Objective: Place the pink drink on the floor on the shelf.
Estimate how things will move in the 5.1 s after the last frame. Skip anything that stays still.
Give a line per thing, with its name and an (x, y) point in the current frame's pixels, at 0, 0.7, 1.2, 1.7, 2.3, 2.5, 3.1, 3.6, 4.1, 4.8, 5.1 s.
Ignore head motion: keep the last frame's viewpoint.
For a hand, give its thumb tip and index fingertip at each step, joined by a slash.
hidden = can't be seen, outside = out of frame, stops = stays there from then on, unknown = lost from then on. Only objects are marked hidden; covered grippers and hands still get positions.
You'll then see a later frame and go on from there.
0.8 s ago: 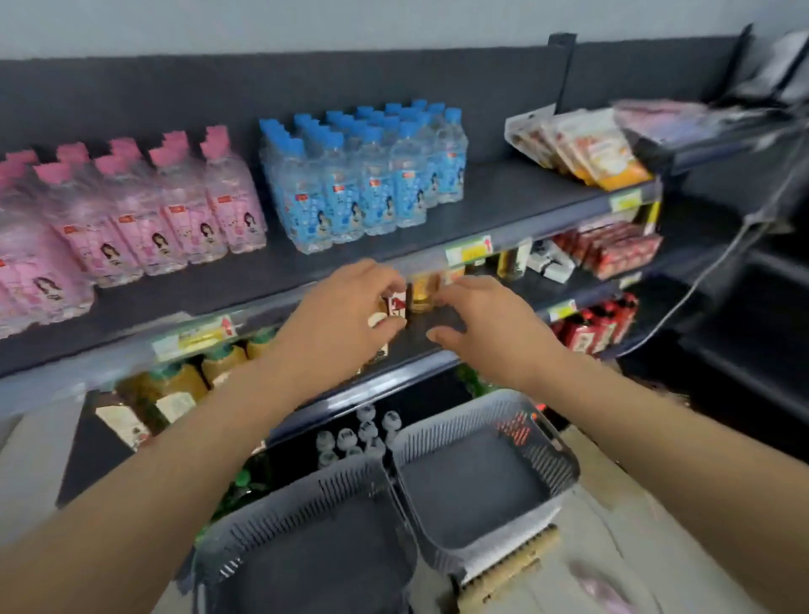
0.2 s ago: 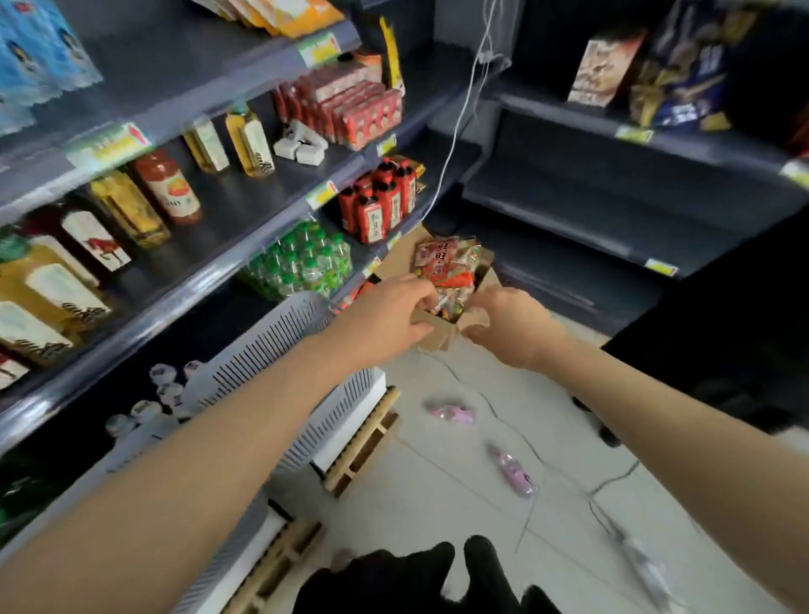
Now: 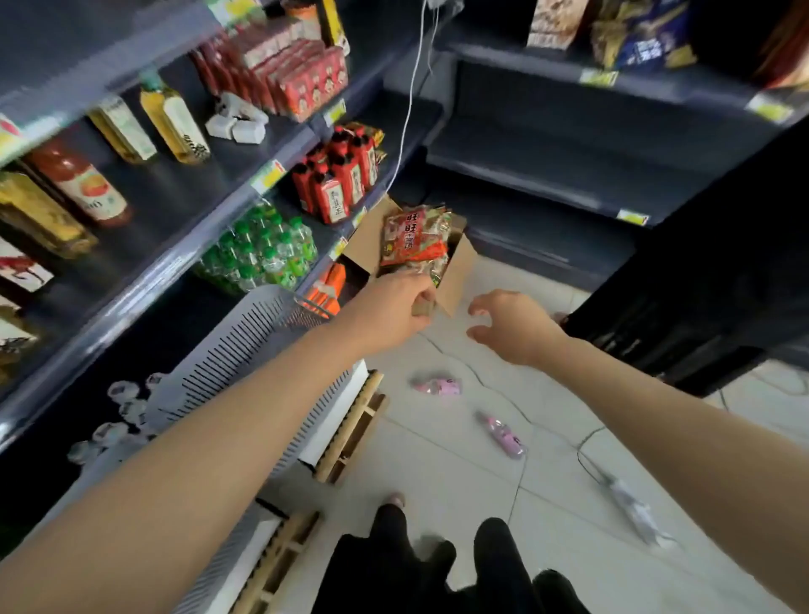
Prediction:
pink drink bottle with pink cap: (440, 386) (440, 386) (440, 386) (440, 386) (443, 393) (447, 387) (446, 277) (368, 131) outside hidden hidden
pink drink bottle with pink cap: (504, 437) (504, 437) (504, 437) (504, 437) (493, 421) (482, 404) (487, 292) (440, 154) (129, 68) hidden hidden
left hand: (428, 311)/(431, 292) (470, 357)/(469, 354) (463, 395)/(462, 393) (454, 382)/(450, 393) (451, 390)/(445, 392) (458, 387)/(447, 382) (455, 279)/(445, 265) (393, 137)/(373, 109) (24, 114)/outside unknown
right hand: (467, 326)/(468, 309) (515, 381)/(519, 374) (509, 414)/(513, 412) (496, 430)/(503, 419) (485, 408)/(492, 401) (480, 392)/(486, 385) (489, 278)/(494, 269) (437, 107)/(440, 103) outside unknown

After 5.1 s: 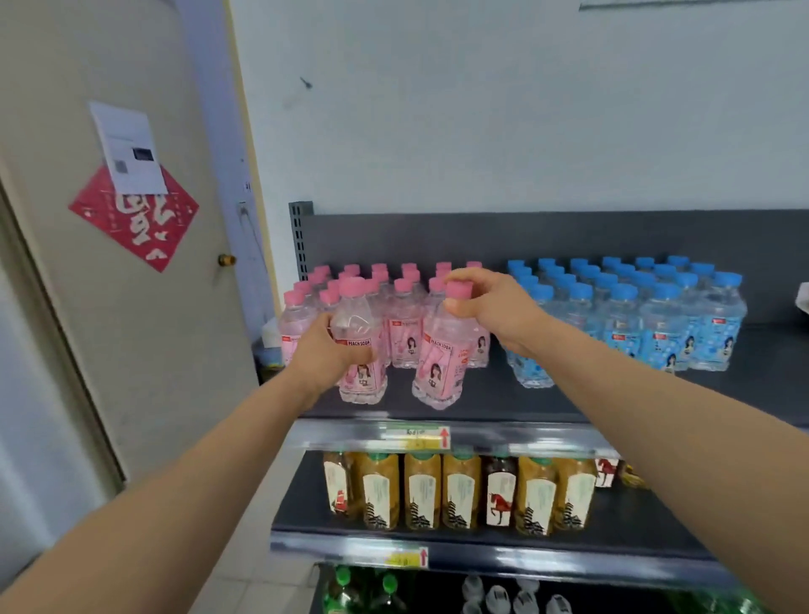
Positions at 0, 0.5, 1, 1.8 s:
pink drink bottle with pink cap: (446, 347) (407, 351) (409, 352) (404, 338)
left hand: (379, 354)/(355, 319) (372, 363)/(353, 338) (362, 381)/(350, 376) (368, 356)/(355, 377)
right hand: (443, 309)/(440, 279) (406, 320)/(392, 294) (411, 381)/(421, 351) (409, 359)/(418, 345)

